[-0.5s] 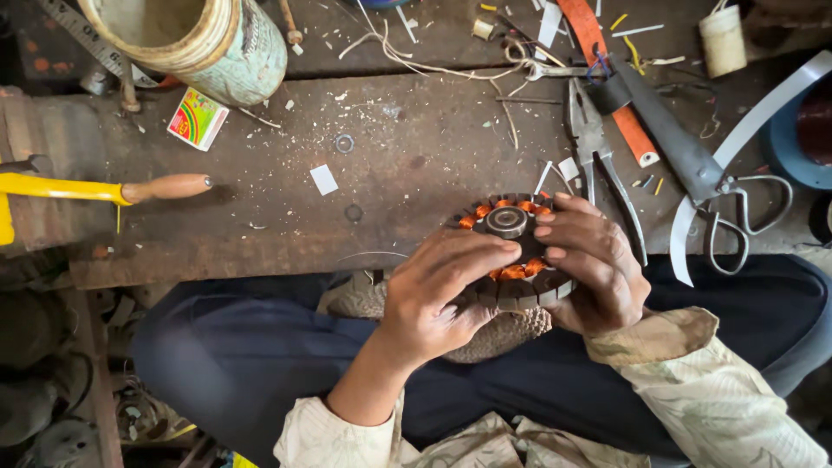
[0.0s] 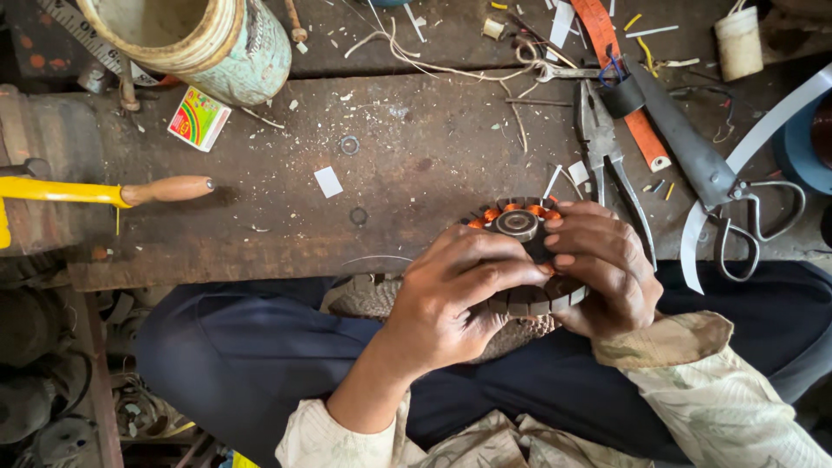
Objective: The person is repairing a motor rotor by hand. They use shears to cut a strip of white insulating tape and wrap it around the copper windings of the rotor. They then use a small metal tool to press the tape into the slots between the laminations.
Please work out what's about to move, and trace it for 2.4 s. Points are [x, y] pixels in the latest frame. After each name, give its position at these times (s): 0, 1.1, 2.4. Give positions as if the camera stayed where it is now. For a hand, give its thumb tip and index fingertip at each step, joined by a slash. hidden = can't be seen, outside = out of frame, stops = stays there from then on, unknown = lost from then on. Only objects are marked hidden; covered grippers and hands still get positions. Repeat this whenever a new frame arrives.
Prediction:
motor rotor with copper windings: [523, 254] [525, 221] [508, 194]
left hand: [524, 301]/[538, 273] [531, 239]/[532, 192] [467, 193]/[469, 159]
right hand: [543, 303]/[565, 253] [563, 241]/[553, 232] [553, 231]/[605, 177]

